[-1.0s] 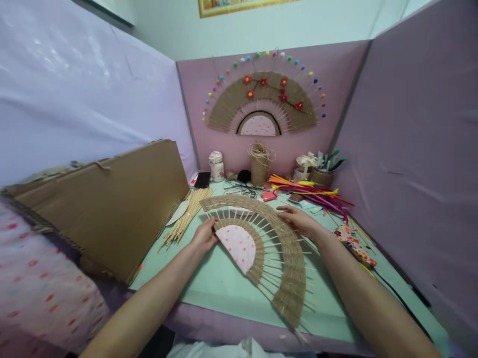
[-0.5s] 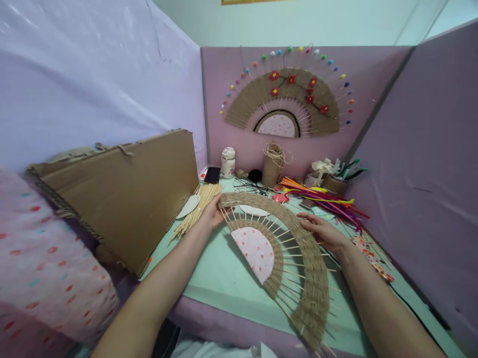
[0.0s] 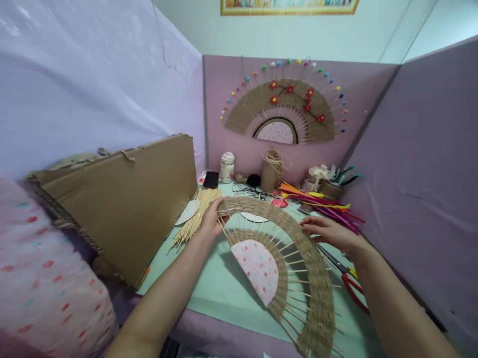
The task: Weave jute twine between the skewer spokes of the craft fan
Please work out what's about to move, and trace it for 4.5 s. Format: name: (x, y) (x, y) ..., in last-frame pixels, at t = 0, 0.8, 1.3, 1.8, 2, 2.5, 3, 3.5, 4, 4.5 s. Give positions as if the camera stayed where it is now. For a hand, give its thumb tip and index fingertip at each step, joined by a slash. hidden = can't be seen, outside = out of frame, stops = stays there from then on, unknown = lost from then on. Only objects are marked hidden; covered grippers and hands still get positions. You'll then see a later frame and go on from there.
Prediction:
unfinished jute and skewer fan: (282, 266) (290, 275) (291, 275) (292, 275) (291, 276) (291, 277) (292, 279) (292, 282) stops
left hand: (223, 198)/(226, 197) (225, 199)/(232, 196) (226, 199)/(233, 196) (226, 199)/(233, 197) (227, 199)/(234, 197) (229, 200)/(236, 198) (225, 195)/(237, 194) (226, 193)/(239, 191) (225, 195)/(239, 194) (236, 214)/(243, 205)
right hand: (302, 226)/(300, 227) (245, 195)/(243, 198) (246, 196)/(245, 198) (246, 195)/(245, 198) (248, 194)/(245, 196) (251, 195)/(242, 197) (247, 198)/(246, 202) (248, 202)/(247, 206) stops

